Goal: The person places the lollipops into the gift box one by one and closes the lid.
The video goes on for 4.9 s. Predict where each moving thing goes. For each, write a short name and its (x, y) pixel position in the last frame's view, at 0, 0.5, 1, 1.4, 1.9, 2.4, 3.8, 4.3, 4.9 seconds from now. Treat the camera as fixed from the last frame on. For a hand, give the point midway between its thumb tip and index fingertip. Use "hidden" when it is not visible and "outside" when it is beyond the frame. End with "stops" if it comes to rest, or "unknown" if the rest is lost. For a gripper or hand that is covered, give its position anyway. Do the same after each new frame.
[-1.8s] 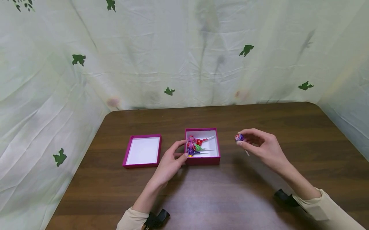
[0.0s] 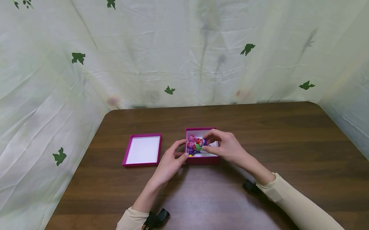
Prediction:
purple-blue wrapped lollipop: (206, 143) (202, 149) (198, 152) stops
left hand: (183, 147) (183, 146) (183, 147) (183, 147) (183, 146) (183, 147) (120, 144) (116, 151) (123, 153)
right hand: (197, 145) (194, 151) (193, 153) (193, 153) (194, 150) (200, 147) (154, 159) (154, 151) (152, 152)

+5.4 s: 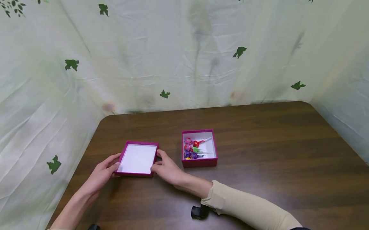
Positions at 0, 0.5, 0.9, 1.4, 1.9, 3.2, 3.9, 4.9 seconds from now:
magenta gift box lid: (137, 159) (135, 160) (129, 157) (132, 150) (149, 143) (198, 127) (198, 134) (198, 142)
left hand: (117, 158) (113, 161) (105, 156) (107, 150) (125, 146) (174, 130) (175, 134) (177, 142)
right hand: (148, 158) (145, 155) (141, 154) (145, 145) (164, 137) (213, 123) (211, 130) (209, 138)

